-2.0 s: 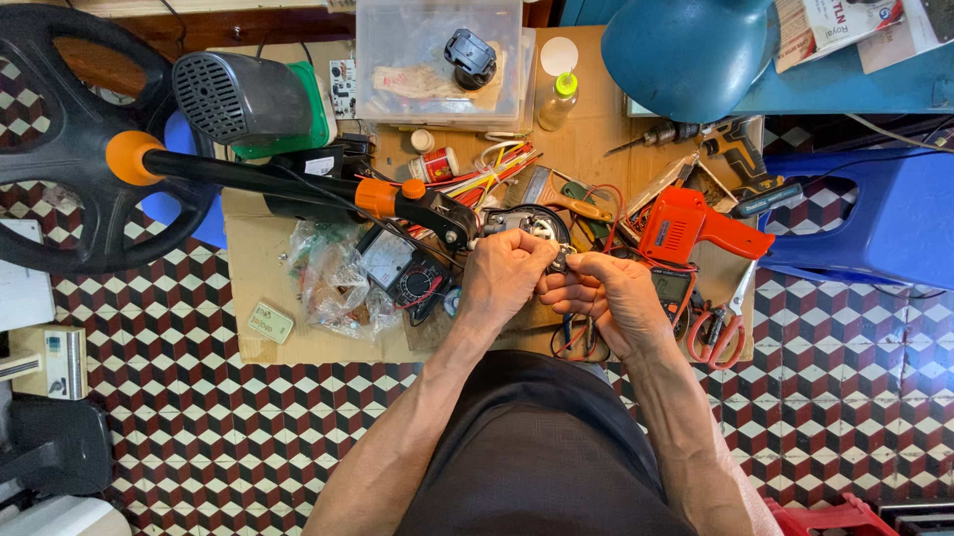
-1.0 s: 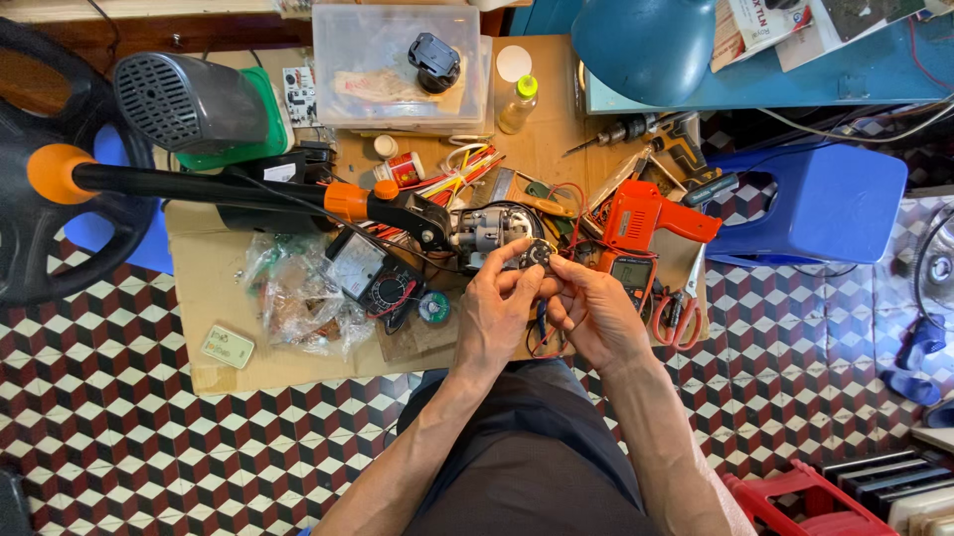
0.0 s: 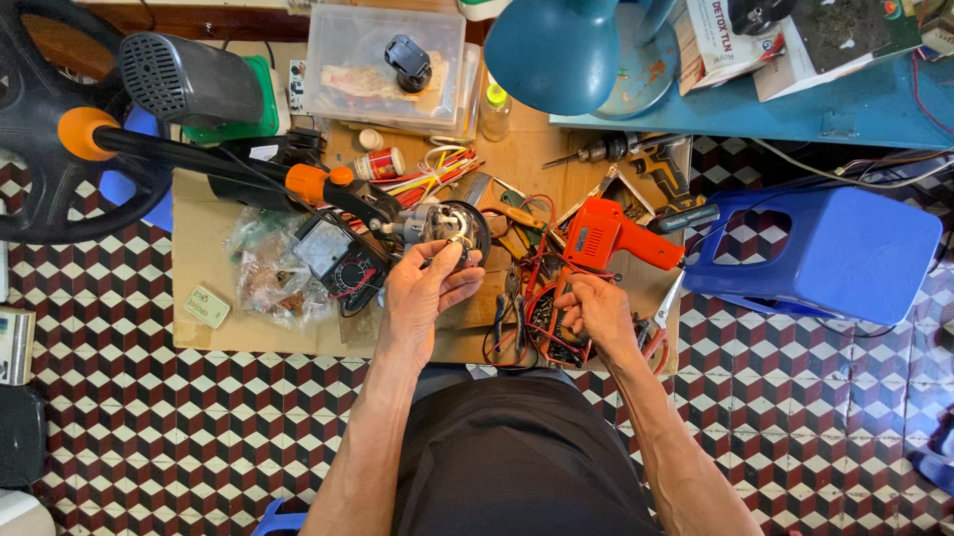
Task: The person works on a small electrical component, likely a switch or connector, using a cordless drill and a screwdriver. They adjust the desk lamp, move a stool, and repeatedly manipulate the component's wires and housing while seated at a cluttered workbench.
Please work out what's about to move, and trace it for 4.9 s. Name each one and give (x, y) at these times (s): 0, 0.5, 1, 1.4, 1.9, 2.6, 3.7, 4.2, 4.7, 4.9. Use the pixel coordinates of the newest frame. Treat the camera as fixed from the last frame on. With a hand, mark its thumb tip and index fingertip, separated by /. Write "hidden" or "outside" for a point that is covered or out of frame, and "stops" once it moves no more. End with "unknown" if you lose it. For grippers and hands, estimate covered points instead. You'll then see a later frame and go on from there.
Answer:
small round black rotary switch with wires: (461, 246) (465, 235) (474, 231) (473, 234) (487, 239) (479, 208) hidden hidden hidden hidden
left hand: (451, 245)/(456, 245) (462, 235)/(464, 228) (468, 232)/(469, 228) (468, 235)/(470, 229) (477, 239)/(484, 233) (473, 210)/(478, 201) (550, 141)/(548, 143) unknown
right hand: (580, 282)/(566, 277) (659, 288)/(640, 303) (691, 305)/(685, 301) (667, 303)/(676, 298) (694, 306)/(696, 297) (607, 153)/(589, 145) outside outside outside outside

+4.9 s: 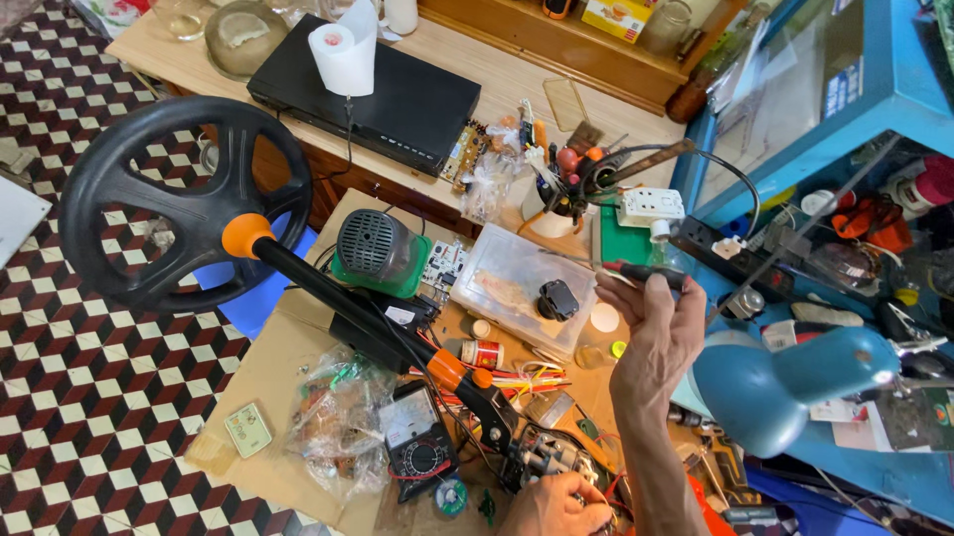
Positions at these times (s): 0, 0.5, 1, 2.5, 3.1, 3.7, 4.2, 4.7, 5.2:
small round black rotary switch with wires: hidden (605, 501) (584, 449) (597, 416) stops
screwdriver with black and red handle: (620, 268) (787, 421) (769, 506) (646, 463) (641, 460) (637, 462) (636, 459) (634, 454) (633, 446)
left hand: (600, 516)/(592, 510) (607, 503)/(599, 502) (590, 450)/(581, 443) (600, 412)/(593, 419) (601, 409)/(591, 417) (602, 409)/(591, 417) (604, 408)/(595, 416) (599, 413)/(592, 418) (596, 414)/(588, 418)
right hand: (660, 281)/(652, 272) (847, 447)/(830, 425) (730, 474)/(718, 462) (625, 424)/(630, 424) (621, 423)/(631, 419) (618, 427)/(627, 423) (618, 424)/(624, 424) (618, 420)/(626, 420) (620, 412)/(630, 411)

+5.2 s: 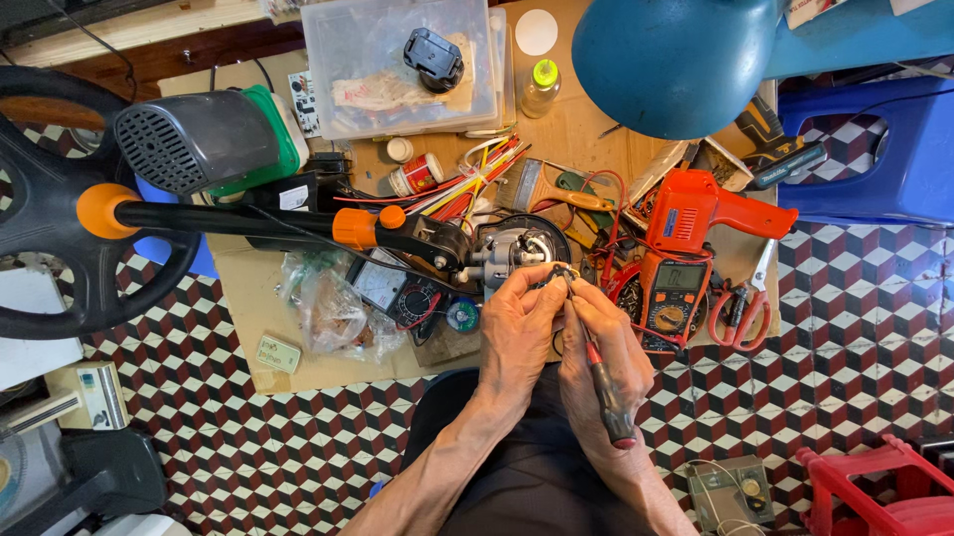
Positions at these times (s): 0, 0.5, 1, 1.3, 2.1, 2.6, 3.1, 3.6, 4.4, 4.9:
screwdriver with black and red handle: (596, 359) (601, 361) (596, 358) (589, 356) (596, 355) (600, 356) (596, 350) (620, 349) (684, 288) (677, 283)
right hand: (569, 304)/(579, 297) (569, 308)/(579, 302) (568, 305)/(578, 300) (568, 304)/(576, 299) (567, 304)/(578, 298) (570, 306)/(579, 299) (567, 302)/(575, 295) (580, 301)/(589, 290) (626, 270)/(630, 265) (620, 269)/(620, 265)

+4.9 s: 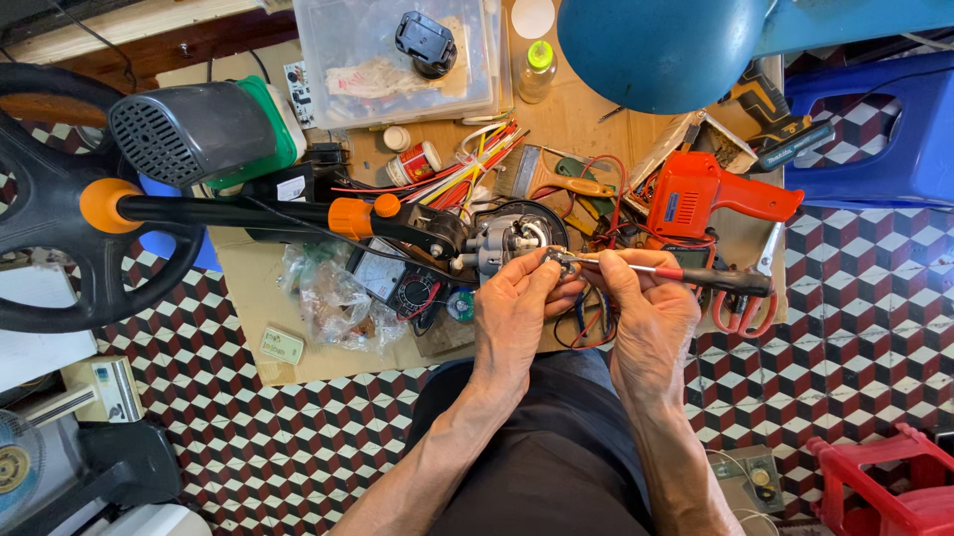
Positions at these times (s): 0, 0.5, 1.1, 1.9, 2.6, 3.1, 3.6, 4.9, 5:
screwdriver with black and red handle: (671, 274) (667, 270) (673, 270) (666, 274) (680, 278) (678, 278) (679, 268) (613, 231) (633, 232)
left hand: (550, 263)/(558, 251) (527, 261)/(555, 252) (530, 260)/(551, 246) (542, 259)/(552, 243) (547, 263)/(549, 246) (543, 263)/(548, 245) (536, 257)/(543, 241) (551, 253)/(549, 233) (550, 248)/(548, 230)
right hand: (614, 260)/(614, 256) (612, 257)/(609, 254) (617, 256)/(616, 252) (608, 261)/(614, 252) (625, 260)/(635, 250) (622, 263)/(628, 253) (629, 259)/(631, 245) (595, 248)/(575, 241) (622, 243)/(596, 241)

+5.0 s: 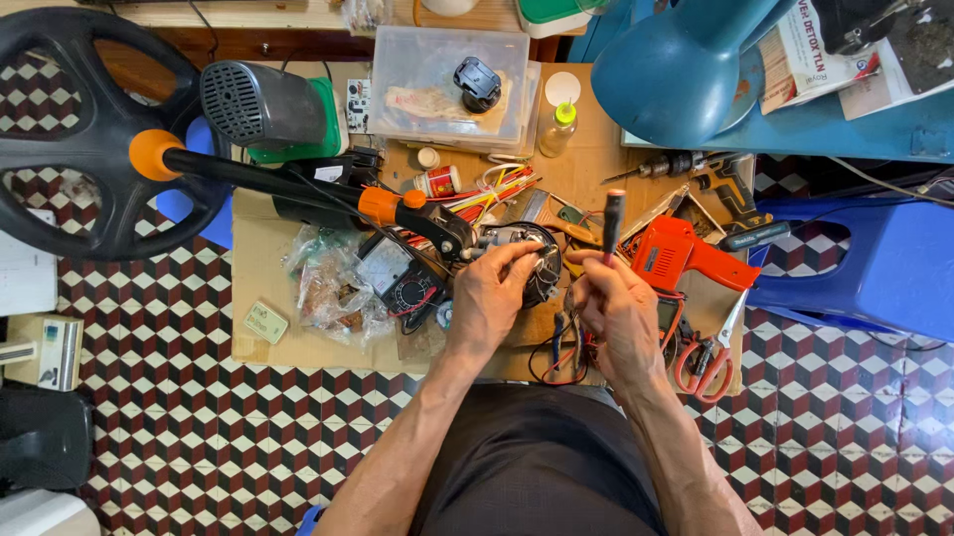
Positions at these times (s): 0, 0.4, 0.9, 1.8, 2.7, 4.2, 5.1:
screwdriver with black and red handle: (608, 256) (681, 264) (633, 283) (626, 290) (610, 301) (614, 293) (597, 309)
right hand: (597, 263)/(575, 260) (662, 263)/(630, 270) (580, 271)/(581, 257) (571, 270)/(573, 264) (561, 273)/(565, 266) (561, 270)/(562, 263) (552, 280)/(556, 270)

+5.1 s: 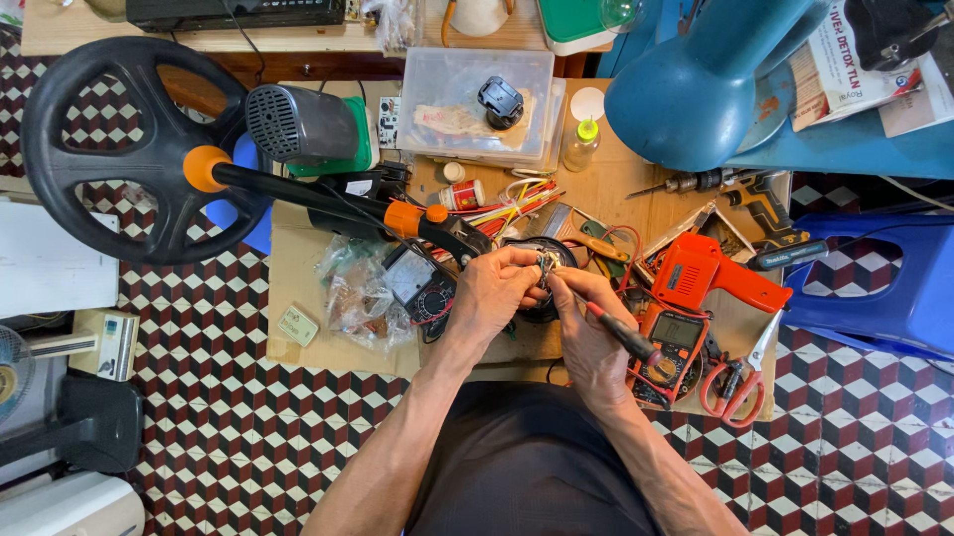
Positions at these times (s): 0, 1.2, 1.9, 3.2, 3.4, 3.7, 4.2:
small round black rotary switch with wires: (546, 265) (545, 264) (543, 264) (551, 262) (549, 258) (545, 267) (544, 300)
screwdriver with black and red handle: (601, 314) (601, 318) (603, 315) (608, 313) (602, 311) (596, 316) (627, 328)
left hand: (538, 264)/(544, 261) (533, 260)/(543, 259) (531, 260)/(540, 260) (541, 263)/(546, 258) (540, 261)/(548, 255) (537, 270)/(542, 262) (535, 296)/(539, 288)
right hand: (556, 284)/(560, 275) (556, 285)/(557, 274) (558, 282)/(561, 273) (564, 282)/(565, 272) (563, 279)/(563, 270) (549, 286)/(551, 280) (571, 303)/(568, 300)

